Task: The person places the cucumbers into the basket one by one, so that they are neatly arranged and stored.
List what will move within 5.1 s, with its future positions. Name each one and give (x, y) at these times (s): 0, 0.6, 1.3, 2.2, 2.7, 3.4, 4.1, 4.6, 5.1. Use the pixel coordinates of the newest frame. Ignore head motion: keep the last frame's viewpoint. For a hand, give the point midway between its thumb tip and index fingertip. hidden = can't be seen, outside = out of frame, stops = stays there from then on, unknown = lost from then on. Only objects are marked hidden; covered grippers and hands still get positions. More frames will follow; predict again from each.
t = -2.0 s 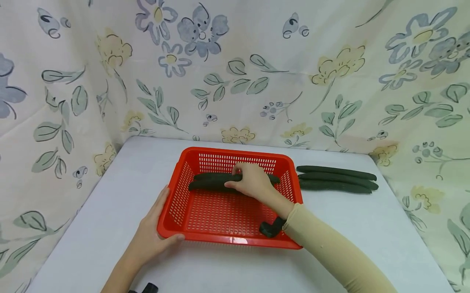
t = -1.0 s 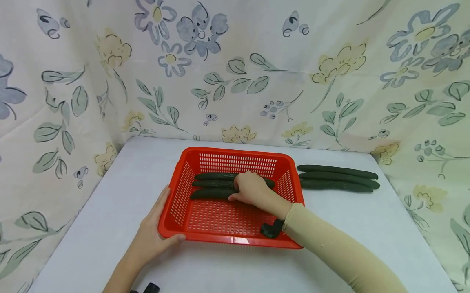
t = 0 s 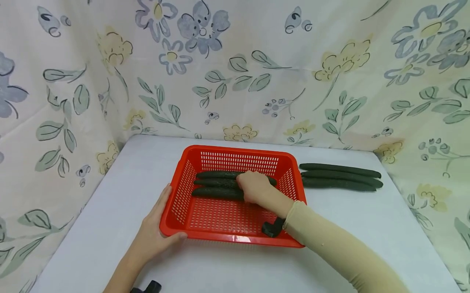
right hand: (243, 196) (268, 167) (334, 172) (356, 182) (345, 186) (341, 190) stops

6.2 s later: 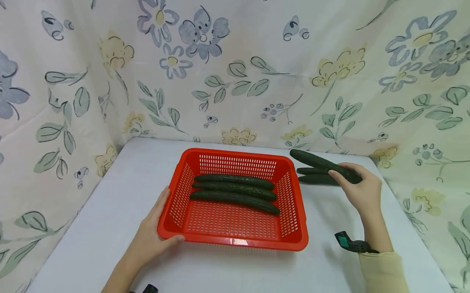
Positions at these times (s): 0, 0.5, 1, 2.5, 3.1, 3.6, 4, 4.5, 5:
dark green cucumber: (332, 168) (300, 149) (256, 154) (230, 193) (233, 203) (233, 206) stops
right hand: (335, 168) (299, 150) (254, 155) (224, 193) (232, 206) (231, 210) (231, 211) (232, 207) (241, 177)

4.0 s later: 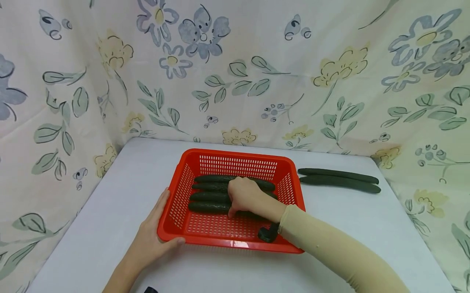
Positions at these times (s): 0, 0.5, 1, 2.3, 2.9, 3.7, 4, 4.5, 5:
right hand: (231, 212) (232, 208) (241, 178) (326, 165) (353, 165) (346, 182) stops

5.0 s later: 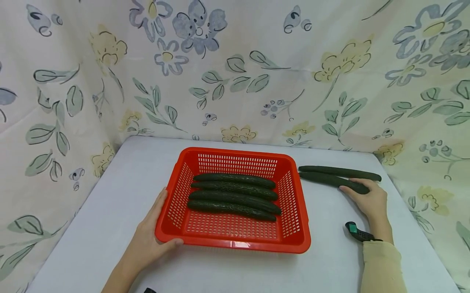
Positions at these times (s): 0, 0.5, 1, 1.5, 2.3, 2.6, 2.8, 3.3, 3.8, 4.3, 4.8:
dark green cucumber: (341, 181) (341, 177) (347, 166) (342, 165) (304, 154) (286, 149) (269, 151) (238, 161) (231, 179) (228, 195) (228, 207)
right hand: (348, 184) (349, 180) (357, 168) (352, 167) (314, 156) (293, 151) (273, 151) (240, 161) (231, 181) (228, 194) (234, 211)

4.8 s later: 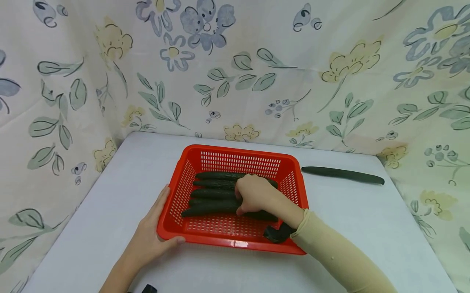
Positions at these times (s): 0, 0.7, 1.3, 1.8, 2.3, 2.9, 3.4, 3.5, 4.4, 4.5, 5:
dark green cucumber: (231, 206) (233, 216) stops
dark green cucumber: (344, 173) (344, 173) (344, 173) (344, 173) (344, 173) (344, 173) (344, 174) (344, 174) (346, 179) (347, 179) (356, 170)
right hand: (237, 210) (237, 222) (244, 185) (297, 160) (339, 158) (357, 165) (344, 174) (344, 175) (348, 179) (348, 179) (358, 170)

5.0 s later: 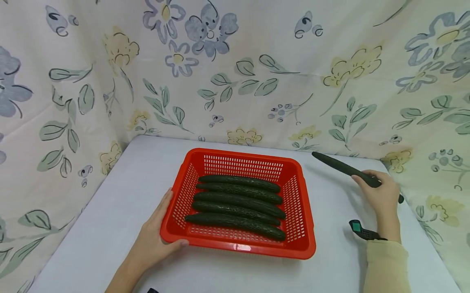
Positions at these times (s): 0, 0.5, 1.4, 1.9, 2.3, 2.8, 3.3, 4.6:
dark green cucumber: (358, 174) (370, 161) (308, 153) (264, 160) (239, 176) (233, 196) (231, 206) (236, 236)
right hand: (362, 174) (376, 162) (310, 155) (265, 160) (237, 178) (230, 198) (230, 209) (249, 202)

